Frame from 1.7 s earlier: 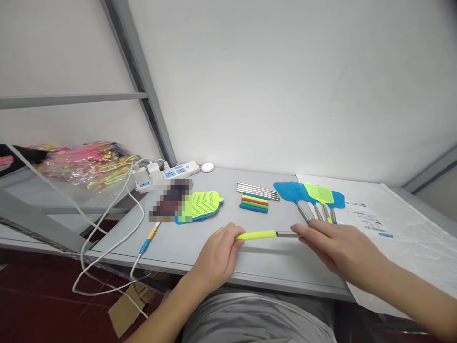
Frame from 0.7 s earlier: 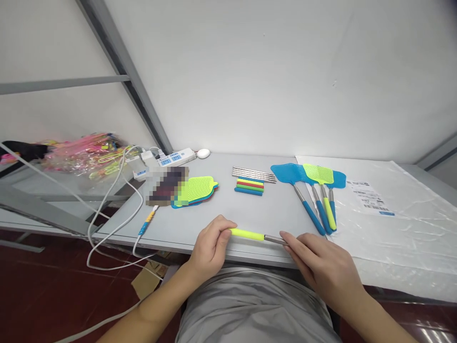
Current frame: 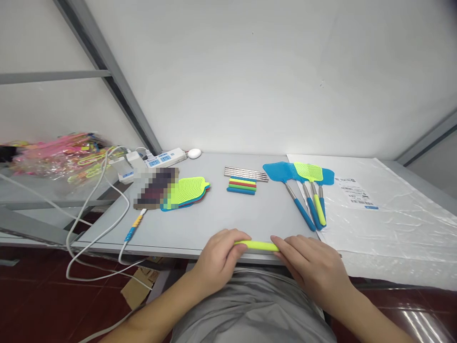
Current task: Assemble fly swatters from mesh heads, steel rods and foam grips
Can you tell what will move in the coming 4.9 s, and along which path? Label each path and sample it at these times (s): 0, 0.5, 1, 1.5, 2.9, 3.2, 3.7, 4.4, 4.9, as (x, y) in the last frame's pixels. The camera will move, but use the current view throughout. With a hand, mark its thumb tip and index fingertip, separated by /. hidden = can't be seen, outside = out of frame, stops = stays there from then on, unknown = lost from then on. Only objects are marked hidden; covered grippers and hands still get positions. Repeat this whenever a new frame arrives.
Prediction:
neon yellow foam grip: (253, 245) (248, 247) (240, 241) (237, 244) (265, 229) (264, 236) (264, 256) (241, 254) (206, 240)
telescopic steel rod: hidden hidden (285, 241) (278, 249) (292, 244) (294, 248) (298, 257) (276, 260) (216, 201)
left hand: (241, 243)/(248, 242) (247, 224)/(256, 234) (243, 237)/(248, 240) (239, 226)/(250, 236) (237, 220)/(250, 214) (245, 232)/(250, 225) (218, 246)/(238, 240) (185, 204)/(226, 216) (206, 212)/(213, 227)
right hand: (283, 251)/(273, 240) (273, 252)/(266, 242) (288, 244)/(287, 235) (278, 253)/(280, 250) (290, 248)/(285, 261) (295, 251)/(287, 258) (300, 260)/(293, 258) (276, 264)/(275, 260) (230, 204)/(223, 179)

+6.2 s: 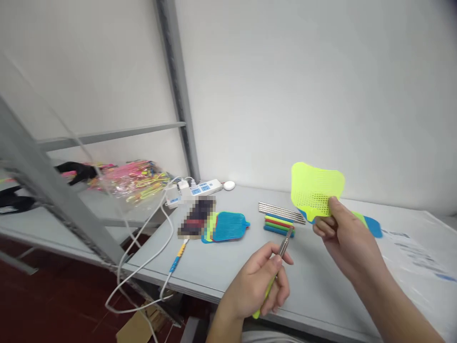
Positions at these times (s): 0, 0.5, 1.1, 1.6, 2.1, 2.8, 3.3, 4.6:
neon yellow foam grip: (266, 293) hidden hidden (304, 290) hidden hidden (274, 271) (312, 334)
telescopic steel rod: (283, 251) (321, 271) (323, 275) (328, 280) (317, 278) (318, 272) (320, 273) hidden
neon yellow mesh head: (317, 190) (367, 250) (372, 249) (377, 258) (383, 276) (385, 274) (381, 272) (355, 247)
left hand: (279, 255)/(289, 265) (325, 279)/(329, 282) (328, 286)/(327, 280) (332, 290)/(337, 285) (309, 285)/(316, 272) (307, 276)/(316, 270) (309, 276)/(316, 270) (334, 284)/(341, 309)
right hand: (324, 201)/(323, 216) (374, 265)/(366, 269) (379, 264)/(370, 278) (375, 271)/(376, 291) (366, 283)/(365, 285) (357, 275)/(361, 299) (354, 274)/(363, 304) (334, 273)/(339, 294)

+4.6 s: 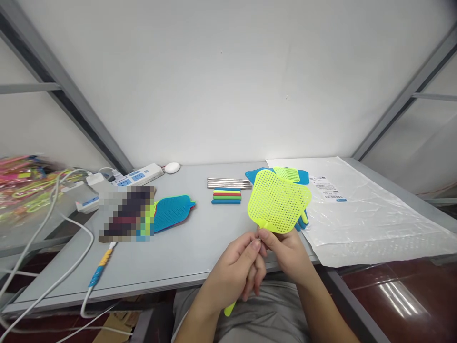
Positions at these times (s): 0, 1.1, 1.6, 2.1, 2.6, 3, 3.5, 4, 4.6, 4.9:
neon yellow foam grip: (237, 291) (238, 303) (246, 296) (209, 261) (184, 258) (183, 238) (203, 242) (163, 232) (168, 232) (160, 231)
telescopic steel rod: hidden (260, 249) (283, 231) (271, 233) (277, 234) (290, 238) (336, 237) (342, 235) (342, 229) (333, 231)
neon yellow mesh head: (277, 202) (289, 185) (336, 152) (371, 193) (410, 206) (438, 234) outside hidden hidden hidden
left hand: (258, 240)/(264, 258) (260, 241)/(271, 262) (270, 251)/(268, 273) (253, 245)/(258, 252) (235, 249)/(238, 251) (237, 239)/(240, 244) (256, 238)/(254, 245) (221, 234)/(218, 234) (225, 229)/(220, 229) (215, 240)/(208, 231)
right hand: (258, 231)/(262, 247) (269, 219)/(269, 226) (300, 196)/(294, 205) (280, 227)/(272, 230) (317, 219)/(308, 221) (297, 236)/(291, 235) (300, 234)/(293, 234) (361, 231)/(350, 235) (341, 222)/(324, 226) (377, 223)/(363, 234)

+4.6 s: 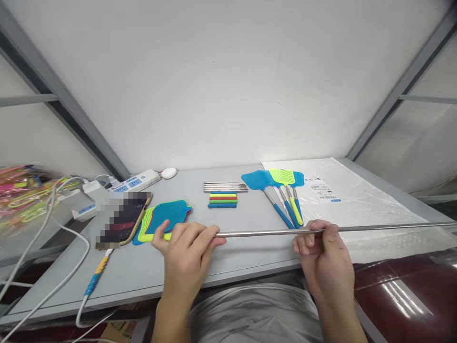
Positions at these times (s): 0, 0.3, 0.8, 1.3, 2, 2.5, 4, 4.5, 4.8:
neon yellow foam grip: (163, 237) (155, 237) (166, 244) (144, 241) (107, 255) (38, 253) (51, 257) (152, 241) (115, 255)
telescopic steel rod: (332, 230) (323, 232) (327, 231) (320, 235) (302, 235) (254, 240) (258, 243) (276, 235) (245, 234)
neon yellow mesh head: hidden hidden hidden hidden hidden (418, 227) (398, 224) (391, 231) (344, 219)
left hand: (220, 233)/(215, 233) (209, 244)/(203, 236) (214, 234)/(217, 242) (176, 239)/(199, 236) (211, 239)/(227, 237) (164, 242)/(185, 241) (81, 250)/(109, 249) (171, 236)/(193, 235) (159, 244)/(183, 240)
right hand: (332, 223)/(316, 227) (366, 223)/(353, 234) (343, 220)/(330, 232) (335, 228)/(320, 241) (307, 227)/(296, 239) (314, 229)/(302, 239) (398, 225)/(388, 231) (364, 223)/(349, 232) (322, 217)/(310, 221)

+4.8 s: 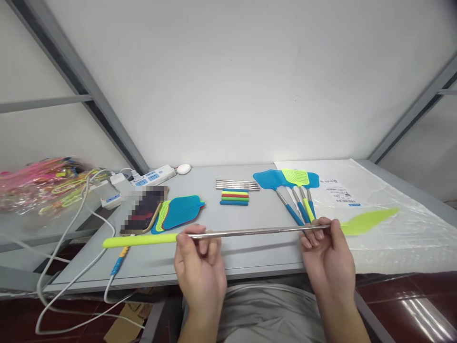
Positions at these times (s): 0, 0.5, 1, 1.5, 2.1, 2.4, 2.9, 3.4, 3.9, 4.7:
neon yellow foam grip: (141, 240) (158, 237) (156, 238) (209, 264) (264, 241) (289, 239) (323, 205) (296, 194) (297, 202) (300, 215)
telescopic steel rod: (258, 231) (271, 234) (264, 235) (260, 249) (306, 235) (297, 218) (318, 182) (289, 185) (288, 189) (289, 195)
neon yellow mesh head: (368, 222) (407, 227) (409, 234) (317, 234) (385, 226) (333, 162) (313, 139) (276, 168) (278, 174) (280, 173)
left hand: (178, 233)/(199, 232) (156, 228)/(168, 232) (161, 224)/(167, 238) (215, 249)/(235, 259) (260, 237)/(253, 234) (291, 246)/(295, 254) (276, 243)/(281, 247) (236, 224)/(239, 226) (242, 227)/(245, 230) (302, 243)/(302, 213)
right hand: (340, 220)/(327, 223) (375, 223)/(353, 212) (385, 229)/(365, 210) (298, 230)/(275, 216) (344, 224)/(318, 217) (289, 232)/(271, 224) (314, 197)/(317, 193) (296, 190)/(294, 191) (296, 191)/(293, 197) (313, 225)/(311, 213)

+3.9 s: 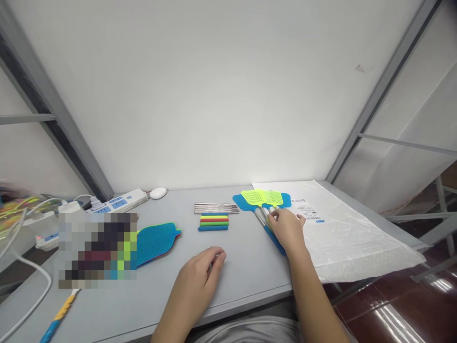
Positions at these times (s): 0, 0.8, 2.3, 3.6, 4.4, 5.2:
neon yellow foam grip: (275, 223) (277, 235) stops
blue foam grip: (213, 229) (213, 229) (213, 229) (213, 244) (216, 251) (217, 255)
telescopic steel rod: hidden hidden hidden (216, 206) (218, 207) (222, 183)
left hand: (222, 257)/(225, 260) (282, 267)/(279, 236) (209, 236)/(210, 227) (214, 249)/(211, 252) (217, 254)/(212, 259) (220, 258)/(213, 255)
right hand: (273, 213)/(271, 219) (290, 247)/(287, 234) (239, 274)/(234, 265) (237, 215)/(237, 211) (232, 211)/(232, 206) (226, 186)/(228, 189)

